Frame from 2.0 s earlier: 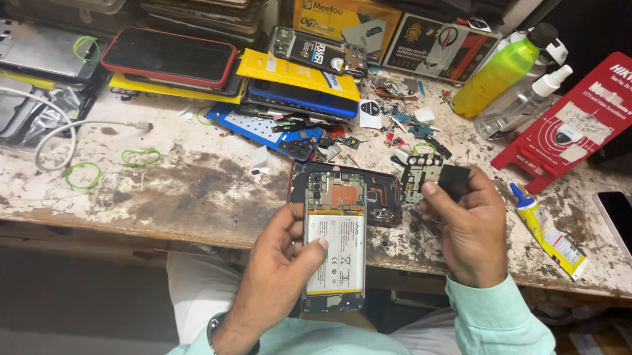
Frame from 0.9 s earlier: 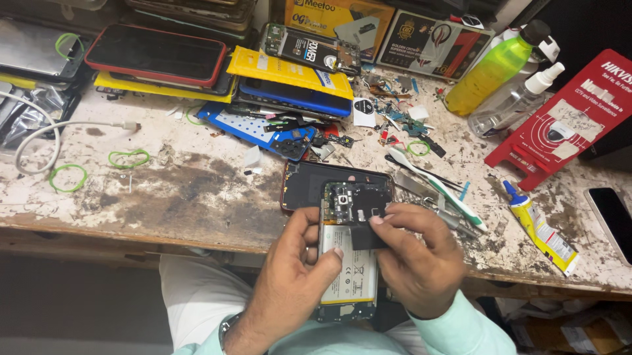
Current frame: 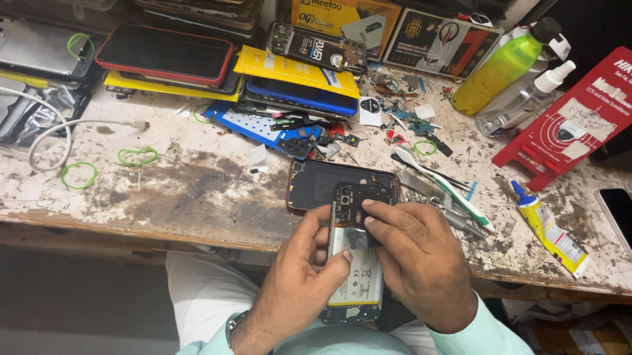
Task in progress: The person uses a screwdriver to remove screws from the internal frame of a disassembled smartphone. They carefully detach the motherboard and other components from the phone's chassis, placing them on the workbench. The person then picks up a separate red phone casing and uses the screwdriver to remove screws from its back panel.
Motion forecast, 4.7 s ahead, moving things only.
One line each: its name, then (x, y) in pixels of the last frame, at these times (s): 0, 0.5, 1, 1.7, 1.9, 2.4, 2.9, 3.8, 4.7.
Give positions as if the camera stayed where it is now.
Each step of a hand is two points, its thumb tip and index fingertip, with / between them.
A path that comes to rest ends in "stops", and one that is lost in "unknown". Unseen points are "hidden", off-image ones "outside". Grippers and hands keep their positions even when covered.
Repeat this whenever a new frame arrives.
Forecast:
opened smartphone with white battery: (355, 254) (352, 259) (345, 263) (350, 265) (353, 264) (353, 264) (351, 257) (307, 220) (318, 218)
black motherboard cover plate: (359, 208) (356, 213) (347, 219) (354, 221) (359, 221) (360, 221) (354, 212) (299, 172) (305, 173)
left hand: (347, 256)/(343, 210) (328, 240)/(341, 215) (335, 228)/(334, 218) (343, 234)/(327, 177) (345, 234)/(355, 199) (348, 233)/(358, 201) (355, 247)/(353, 189) (304, 205)/(285, 154) (310, 211)/(290, 152)
right hand: (382, 246)/(373, 222) (366, 263)/(366, 228) (414, 232)/(417, 201) (384, 245)/(373, 199) (377, 250)/(372, 199) (375, 240)/(374, 197) (376, 242)/(376, 192) (457, 237)/(465, 228) (451, 226)/(459, 208)

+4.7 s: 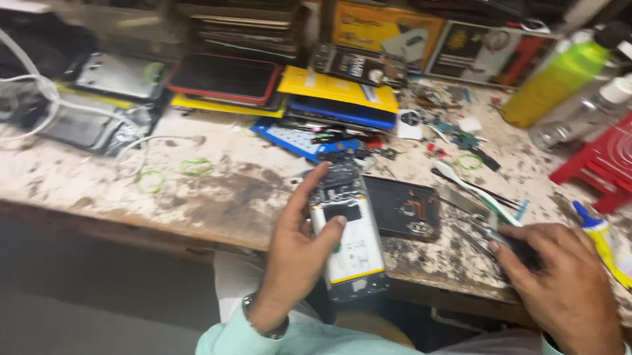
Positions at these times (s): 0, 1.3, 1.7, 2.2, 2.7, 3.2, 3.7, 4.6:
opened smartphone with white battery: (348, 230) (339, 225) (341, 223) (336, 224) (342, 226) (344, 224) (349, 228) (348, 229)
black motherboard cover plate: (338, 186) (329, 182) (331, 179) (328, 178) (335, 180) (337, 180) (343, 185) (343, 186)
silver precision screwdriver: (509, 238) (509, 238) (509, 238) (509, 238) (522, 239) (583, 249) (465, 191) (418, 177)
left hand: (340, 223)/(324, 166) (334, 220)/(317, 163) (331, 220)/(314, 162) (331, 218)/(314, 163) (336, 218)/(319, 162) (340, 217)/(324, 159) (345, 223)/(335, 165) (349, 220)/(347, 175)
right hand: (495, 248)/(506, 229) (534, 258)/(519, 218) (528, 239)/(523, 225) (531, 255)/(497, 220) (542, 289)/(508, 234) (585, 252)/(584, 230) (462, 210)/(474, 187) (427, 199)/(445, 175)

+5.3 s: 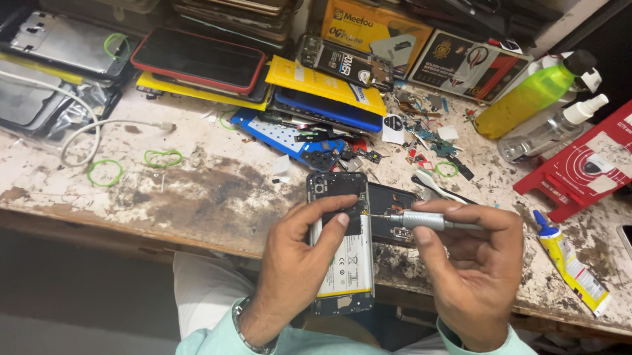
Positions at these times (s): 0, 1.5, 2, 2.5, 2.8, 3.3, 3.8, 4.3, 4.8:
opened smartphone with white battery: (342, 243) (338, 251) (339, 257) (338, 259) (337, 260) (341, 261) (343, 261) (343, 256) (351, 270)
black motherboard cover plate: (338, 194) (341, 205) (344, 207) (343, 208) (340, 205) (344, 207) (341, 205) (331, 195) (342, 201)
silver precision screwdriver: (434, 221) (422, 228) (378, 230) (354, 236) (343, 238) (351, 233) (352, 234) (369, 235) (386, 236)
left hand: (343, 222)/(351, 202) (337, 222)/(325, 165) (337, 231)/(321, 162) (333, 232)/(322, 164) (337, 230)/(321, 161) (338, 231)/(321, 161) (339, 226)/(324, 155) (341, 225)/(327, 153) (343, 229)/(330, 164)
right hand: (423, 232)/(459, 212) (413, 237)/(450, 222) (373, 243)/(394, 226) (354, 249)/(361, 219) (352, 264)/(340, 229) (357, 246)/(346, 205) (357, 240)/(350, 203) (360, 248)/(351, 211) (363, 245)/(357, 213)

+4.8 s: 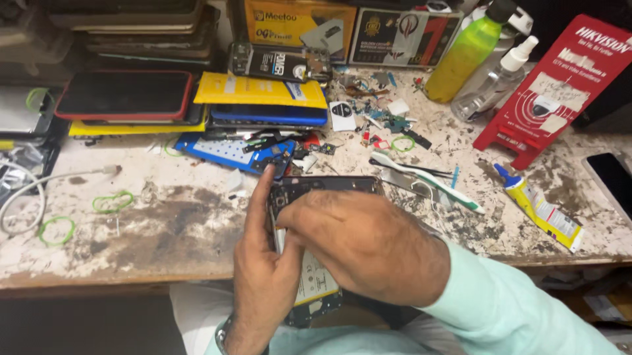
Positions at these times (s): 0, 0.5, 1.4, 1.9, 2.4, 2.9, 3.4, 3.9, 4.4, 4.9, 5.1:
opened smartphone with white battery: (308, 264) (321, 281) (295, 223) (295, 223) (298, 226) (298, 230) (299, 229) (298, 228) (298, 232) stops
black motherboard cover plate: (286, 199) (284, 193) (281, 182) (281, 178) (283, 181) (287, 184) (289, 183) (289, 182) (286, 183) stops
silver precision screwdriver: (316, 227) (332, 224) (382, 189) (372, 195) (378, 191) (361, 206) (361, 208) (369, 200) (385, 182) (362, 180) (355, 181)
left hand: (295, 226)/(265, 166) (296, 227)/(278, 159) (288, 203)/(271, 167) (294, 205)/(299, 189) (303, 208)/(305, 196) (306, 210)/(306, 199) (304, 209)/(309, 202) (303, 210)/(309, 204) (295, 207)/(303, 188) stops
right hand: (300, 240)/(283, 211) (311, 244)/(285, 220) (376, 198)/(388, 184) (368, 203)/(375, 190) (373, 203)/(387, 187) (359, 219)/(373, 204) (358, 224)/(373, 208) (363, 214)/(380, 196) (378, 197)/(397, 181) (357, 190)/(371, 179) (350, 191)/(361, 181)

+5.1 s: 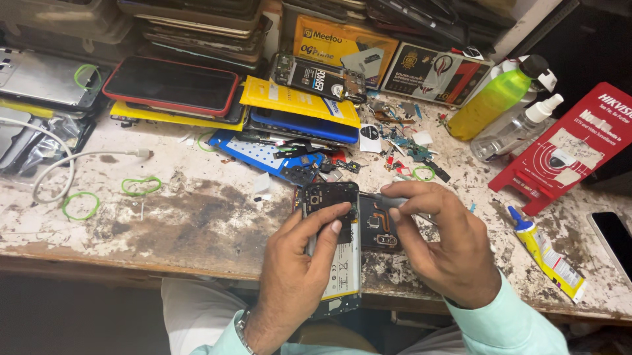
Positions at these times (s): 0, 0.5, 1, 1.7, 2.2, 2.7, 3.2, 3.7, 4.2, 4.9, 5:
opened smartphone with white battery: (332, 249) (332, 253) (331, 250) (336, 251) (335, 243) (330, 247) (332, 246) (311, 237) (271, 239) stops
black motherboard cover plate: (330, 200) (330, 202) (327, 200) (332, 201) (330, 196) (326, 198) (326, 198) (296, 188) (255, 188) (260, 190) (261, 191)
silver precision screwdriver: (400, 204) (392, 195) (388, 190) (386, 182) (384, 177) (378, 181) (381, 183) (469, 143) (365, 187) (351, 192) (351, 194)
left hand: (335, 225)/(346, 207) (334, 224)/(343, 207) (334, 226)/(343, 207) (336, 225)/(344, 207) (334, 222)/(342, 205) (331, 222)/(340, 203) (333, 223)/(340, 204) (302, 216)/(306, 195) (256, 213)/(261, 192) (256, 213)/(265, 194) (257, 214)/(267, 195)
right hand: (391, 213)/(408, 205) (391, 213)/(396, 184) (385, 207)/(393, 173) (390, 211)/(369, 181) (378, 191)/(380, 166) (377, 202)/(364, 171) (381, 196)/(372, 170) (462, 145)/(472, 101) (353, 196)/(354, 185) (350, 199)/(349, 184) (349, 203)/(349, 187)

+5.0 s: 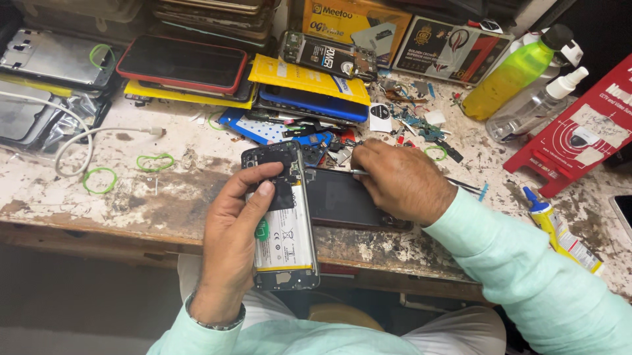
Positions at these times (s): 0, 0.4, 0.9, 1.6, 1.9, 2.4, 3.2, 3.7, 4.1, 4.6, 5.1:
opened smartphone with white battery: (280, 216) (282, 220) (285, 213) (329, 226) (330, 223) (334, 228) (335, 230) stops
black motherboard cover plate: (273, 165) (275, 167) (270, 161) (325, 177) (326, 174) (333, 180) (335, 182) (336, 183) (337, 184) (336, 185) (336, 189)
silver precision screwdriver: (361, 173) (361, 170) (450, 166) (433, 204) (442, 203) (424, 215) (421, 224) (424, 227) (418, 226) (425, 193) (365, 175)
left hand: (268, 187)/(278, 169) (269, 190)/(277, 172) (269, 182)/(277, 164) (332, 214)/(333, 184) (335, 211)/(338, 187) (348, 212)/(351, 202) (348, 215)/(350, 208) (347, 215)/(349, 208) (348, 217)/(351, 210) (340, 220)/(352, 199) (339, 226)/(356, 208)
right hand: (359, 181)/(360, 165) (358, 178)/(360, 163) (475, 147)/(449, 168) (423, 210)/(442, 185) (431, 209)/(452, 184) (416, 226)/(443, 202) (413, 235)/(438, 212) (418, 239)/(444, 217) (412, 237)/(435, 216) (418, 207)/(445, 185) (366, 187)/(375, 167)

